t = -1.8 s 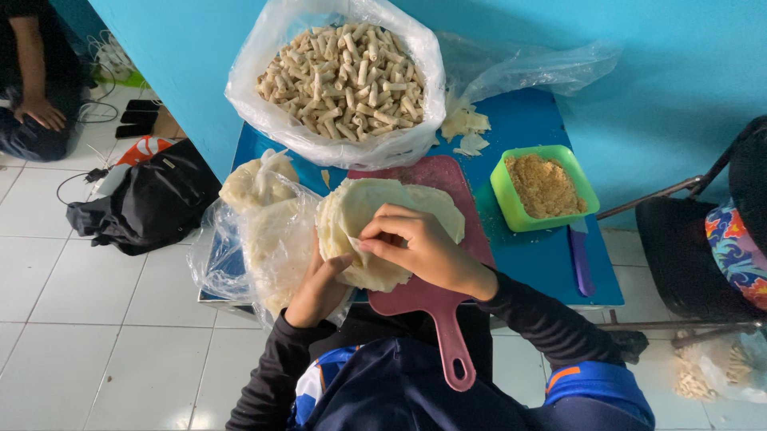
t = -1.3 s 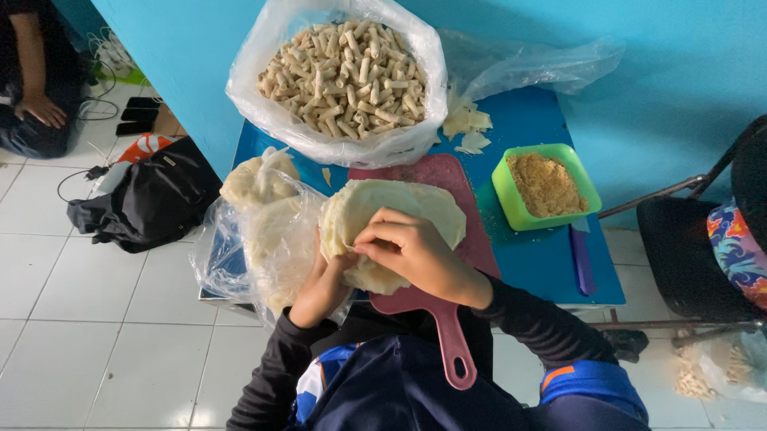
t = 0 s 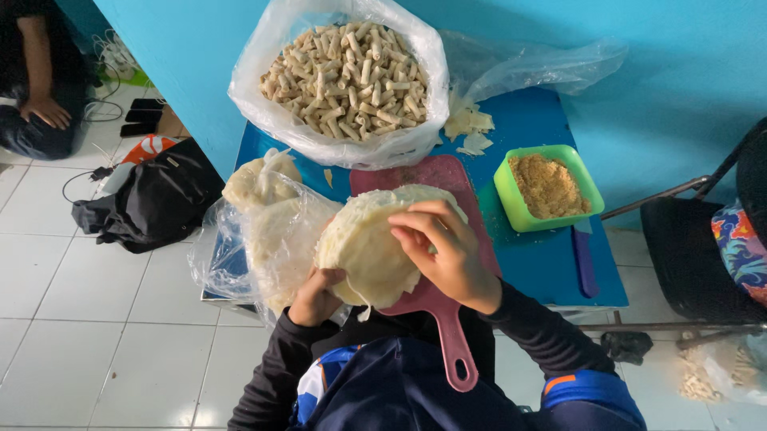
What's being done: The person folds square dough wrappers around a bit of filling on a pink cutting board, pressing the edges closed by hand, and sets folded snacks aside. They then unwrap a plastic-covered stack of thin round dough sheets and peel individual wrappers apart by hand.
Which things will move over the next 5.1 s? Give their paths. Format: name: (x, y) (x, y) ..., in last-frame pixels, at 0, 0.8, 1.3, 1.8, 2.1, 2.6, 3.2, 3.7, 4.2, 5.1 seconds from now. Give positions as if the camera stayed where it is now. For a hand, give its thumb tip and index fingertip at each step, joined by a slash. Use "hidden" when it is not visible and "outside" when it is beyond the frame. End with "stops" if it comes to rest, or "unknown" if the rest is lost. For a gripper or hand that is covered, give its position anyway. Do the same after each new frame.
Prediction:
stack of round dough sheets: (367, 249) (368, 263) (365, 271) (355, 246) (355, 246) (356, 243) (358, 248) (357, 248) (355, 249) (334, 248)
single thin round dough wrapper: hidden (370, 255) (367, 267) (378, 251) (385, 255) (444, 258) (485, 219) (475, 223) (482, 194) (427, 230)
left hand: (340, 275)/(345, 218) (336, 246)/(352, 222) (340, 253)/(345, 221) (321, 240)/(336, 226) (322, 239)/(335, 230) (310, 235)/(334, 217) (306, 240)/(332, 221) (301, 242)/(326, 224) (296, 243)/(324, 226) (271, 243)/(298, 220)
right hand: (393, 239)/(394, 223) (387, 267)/(379, 260) (368, 269)/(365, 262) (393, 263)/(393, 256) (410, 259)/(390, 247) (492, 263)/(489, 255) (488, 203)/(485, 201) (489, 199)/(487, 210) (489, 196)/(496, 184) (440, 215)/(446, 213)

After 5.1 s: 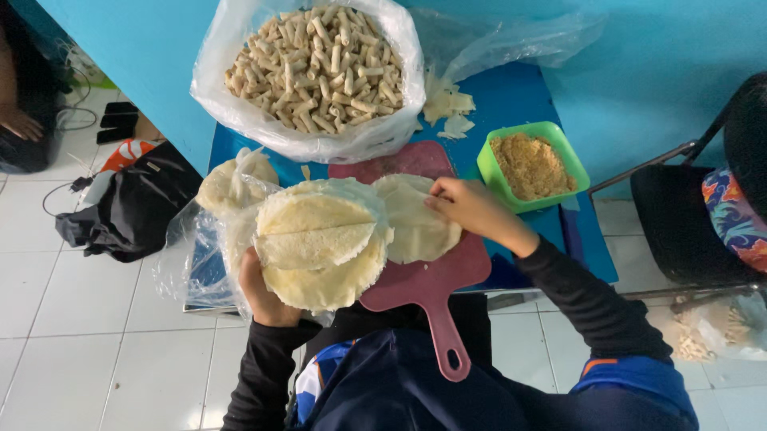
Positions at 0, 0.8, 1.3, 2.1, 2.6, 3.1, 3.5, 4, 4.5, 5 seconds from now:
stack of round dough sheets: (322, 244) (321, 243) (318, 244) (338, 239) (310, 233) (314, 232) (327, 234) (337, 238) (344, 240) (344, 240)
single thin round dough wrapper: (416, 218) (397, 202) (406, 214) (405, 216) (391, 223) stops
left hand: (257, 245)/(283, 218) (257, 243)/(279, 215) (254, 245)/(278, 218) (280, 241)/(300, 221) (244, 239)/(270, 209) (248, 239)/(274, 209) (268, 240)/(291, 217) (288, 234)/(301, 224) (293, 231)/(317, 216) (290, 228)/(315, 213)
right hand: (428, 202)/(434, 199) (403, 170)/(399, 157) (420, 193)/(409, 174) (424, 188)/(418, 166) (432, 195)/(439, 189) (436, 191)/(445, 188) (406, 217)/(396, 208) (359, 213)/(355, 204) (364, 184)/(358, 179) (382, 201)/(363, 180)

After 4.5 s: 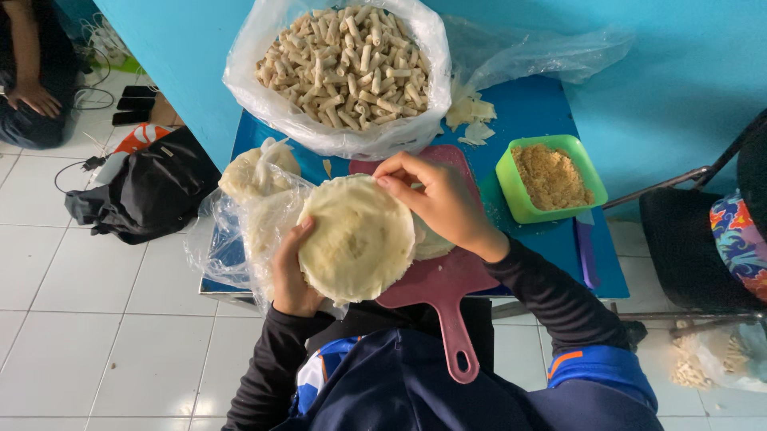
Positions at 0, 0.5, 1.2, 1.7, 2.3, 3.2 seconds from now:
stack of round dough sheets: (356, 237) (356, 237) (360, 249) (361, 251) (361, 258) (362, 258)
left hand: (307, 224)/(332, 211) (305, 220)/(330, 208) (315, 218)/(338, 213) (321, 217)/(344, 215) (326, 220)/(347, 217) (314, 217)/(348, 215)
right hand: (383, 183)/(378, 178) (400, 201)/(382, 178) (402, 242)/(402, 231) (397, 273)/(378, 246) (377, 257)/(360, 239) (342, 264)/(341, 251)

